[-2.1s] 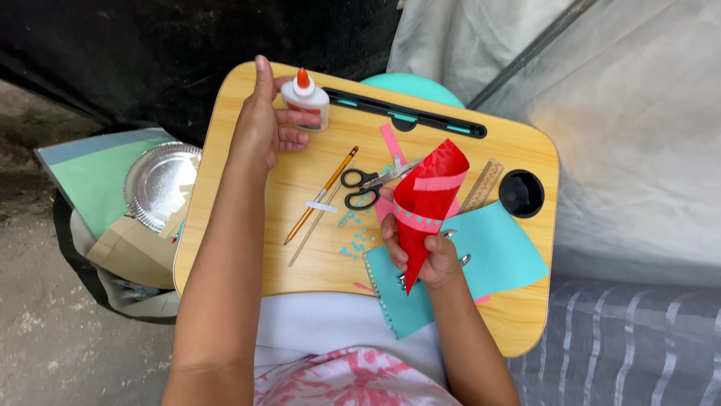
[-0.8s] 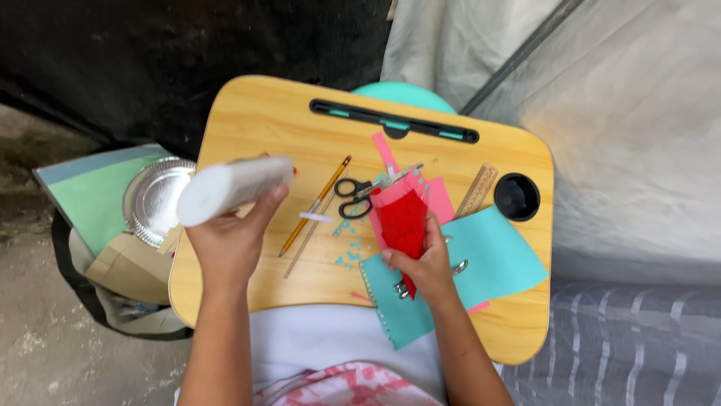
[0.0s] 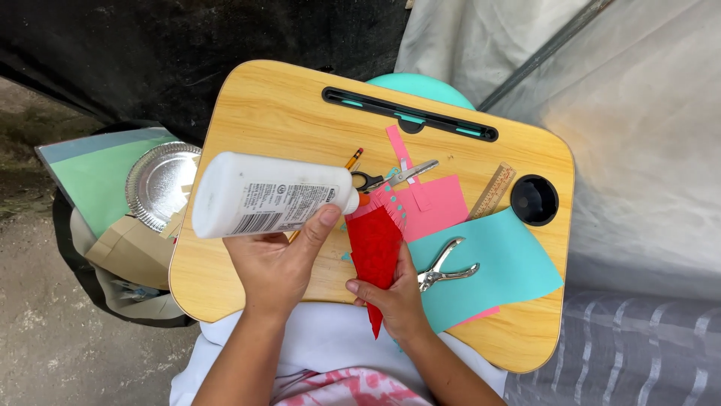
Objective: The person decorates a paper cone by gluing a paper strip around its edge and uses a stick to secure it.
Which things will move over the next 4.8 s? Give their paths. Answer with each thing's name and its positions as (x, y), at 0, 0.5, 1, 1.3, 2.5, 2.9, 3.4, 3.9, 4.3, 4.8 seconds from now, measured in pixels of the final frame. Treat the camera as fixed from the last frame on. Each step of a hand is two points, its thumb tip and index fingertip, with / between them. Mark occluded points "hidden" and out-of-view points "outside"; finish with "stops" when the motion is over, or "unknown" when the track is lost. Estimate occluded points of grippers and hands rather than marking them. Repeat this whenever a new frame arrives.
white glue bottle with orange cap: (276, 196) (277, 189) (282, 192) (284, 191) (239, 183) (283, 201) (288, 202) (246, 199) (288, 203) (292, 204)
left hand: (332, 215)/(300, 185) (333, 210)/(306, 183) (336, 211)/(303, 183) (338, 211)/(308, 184) (275, 200)/(258, 175) (336, 215)/(313, 193) (341, 217)/(311, 189) (295, 214)/(266, 185) (339, 218)/(311, 192) (343, 218)/(314, 191)
right hand: (352, 286)/(374, 237) (350, 286)/(373, 236) (351, 285)/(375, 236) (351, 285)/(376, 235) (355, 290)/(368, 240) (356, 287)/(371, 239) (355, 287)/(373, 237) (363, 284)/(366, 251) (361, 283)/(371, 242) (361, 284)/(373, 240)

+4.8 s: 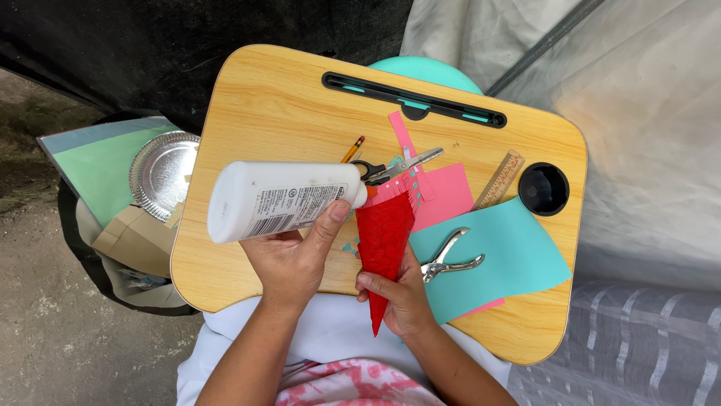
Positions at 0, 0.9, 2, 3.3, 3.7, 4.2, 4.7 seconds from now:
white glue bottle with orange cap: (287, 198) (279, 181) (289, 188) (290, 185) (290, 184) (276, 181) (274, 182)
left hand: (341, 213)/(310, 185) (322, 199)/(305, 182) (339, 205)/(322, 187) (339, 203)/(321, 185) (338, 202)/(318, 181) (320, 200)/(308, 186) (318, 200)/(305, 184)
right hand: (362, 279)/(375, 233) (370, 281)/(364, 246) (367, 280)/(364, 246) (382, 277)/(365, 243) (381, 276)/(366, 242) (387, 264)/(367, 240) (384, 257)/(368, 244)

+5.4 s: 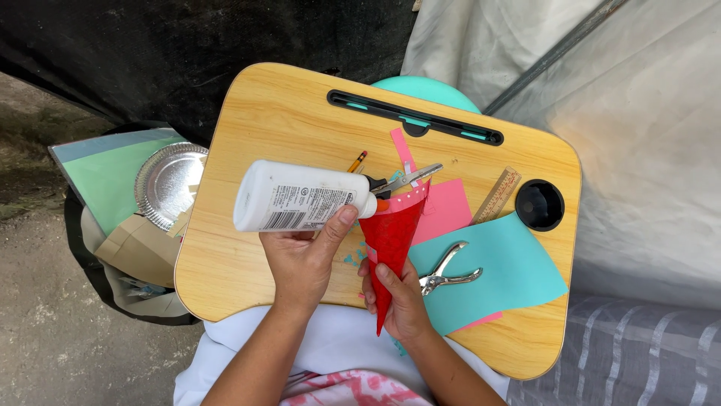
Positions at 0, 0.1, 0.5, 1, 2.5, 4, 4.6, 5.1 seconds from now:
white glue bottle with orange cap: (304, 197) (304, 197) (304, 200) (305, 201) (310, 208) (285, 193) (302, 203) (304, 204)
left hand: (349, 216)/(328, 192) (349, 218)/(330, 194) (349, 218)/(325, 193) (351, 219)/(330, 196) (356, 224)/(333, 200) (316, 210)/(303, 184) (347, 221)/(325, 198) (349, 221)/(325, 197)
right hand: (380, 265)/(371, 250) (379, 265)/(371, 249) (379, 267)/(371, 250) (378, 268)/(372, 250) (383, 268)/(371, 255) (394, 264)/(369, 242) stops

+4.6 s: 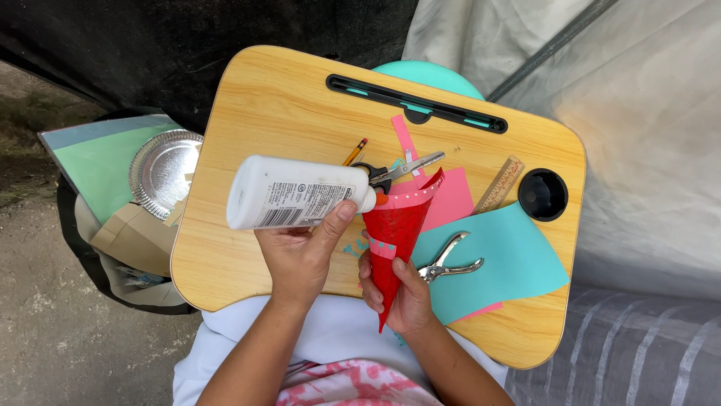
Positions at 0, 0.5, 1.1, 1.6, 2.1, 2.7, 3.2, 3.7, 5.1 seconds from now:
white glue bottle with orange cap: (300, 194) (301, 195) (267, 178) (297, 189) (301, 189) (292, 185) (301, 186) (268, 176) (234, 123)
red paper cone with pink trim: (394, 235) (395, 234) (397, 233) (397, 233) (398, 233) (401, 232) (401, 232) (403, 232) (412, 230)
left hand: (346, 213)/(323, 188) (349, 212)/(323, 187) (301, 192)/(283, 172) (350, 207)/(322, 180) (355, 209)/(325, 179) (345, 203)/(319, 176) (353, 206)/(325, 176) (310, 194)/(283, 169) (280, 165)/(247, 128)
right hand: (398, 260)/(367, 234) (397, 259)/(368, 234) (409, 252)/(372, 235) (408, 253)/(376, 239) (407, 254)/(375, 240) (416, 250)/(372, 229) (415, 252)/(373, 230) (418, 249)/(375, 230) (433, 252)/(382, 235)

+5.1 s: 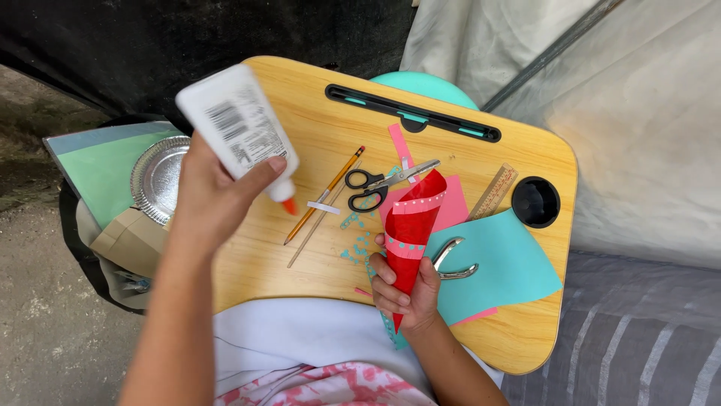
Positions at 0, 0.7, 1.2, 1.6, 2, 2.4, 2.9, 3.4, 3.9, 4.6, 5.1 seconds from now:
white glue bottle with orange cap: (240, 127) (275, 116) (292, 122) stops
red paper cone with pink trim: (410, 233) (392, 230) (455, 227) stops
thin wooden stick: (314, 227) (314, 227) (314, 227) (314, 227) (322, 217) (307, 207) (263, 204) (321, 168) (311, 199) (346, 217) (308, 204)
yellow pencil: (324, 195) (324, 195) (324, 195) (324, 195) (324, 195) (312, 181) (294, 174) stops
left hand: (282, 168)/(251, 132) (267, 124)/(274, 121) (340, 140)/(339, 129) (312, 206)/(312, 204) (302, 245)/(297, 250) (269, 235)/(269, 227) (237, 205)/(233, 199) (332, 229)/(347, 209) (344, 228)/(346, 223) (365, 233)/(368, 231) (342, 221)/(344, 220)
right hand: (431, 255)/(381, 238) (389, 260)/(371, 237) (451, 254)/(427, 224) (455, 243)/(436, 217) (450, 242)/(434, 212) (449, 246)/(430, 210) (447, 244)/(427, 210) (453, 240)/(435, 211) (448, 243)/(429, 206) stops

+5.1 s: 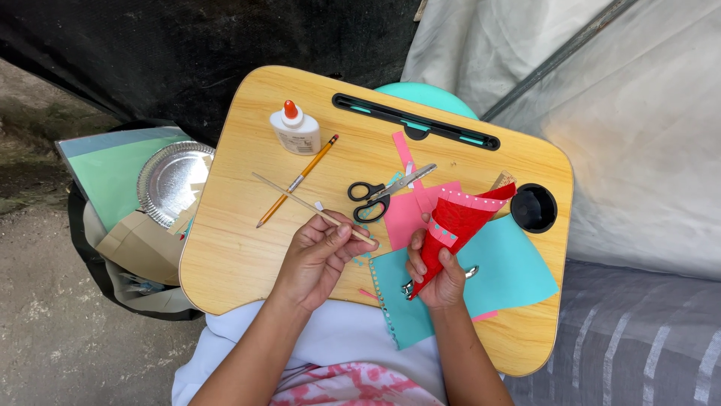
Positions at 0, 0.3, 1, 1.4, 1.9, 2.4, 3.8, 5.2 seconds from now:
red paper cone with pink trim: (453, 228) (454, 227) (446, 228) (444, 227) (437, 225) (438, 224) (425, 232) (419, 243)
thin wooden stick: (313, 209) (315, 210) (300, 159) (318, 174) (267, 166) (293, 183) (241, 250) (380, 329)
left hand: (344, 226)/(346, 225) (345, 228)/(347, 227) (312, 228)/(271, 174) (328, 265)/(334, 233) (312, 233)/(294, 183) (332, 236)/(329, 222) (297, 227)/(301, 222) (404, 289)/(410, 277)
right hand: (445, 248)/(429, 216) (445, 249)/(432, 224) (432, 251)/(422, 222) (427, 254)/(419, 217) (415, 245)/(423, 229) (418, 243)/(427, 228) (419, 254)/(405, 235) (399, 269)/(418, 237)

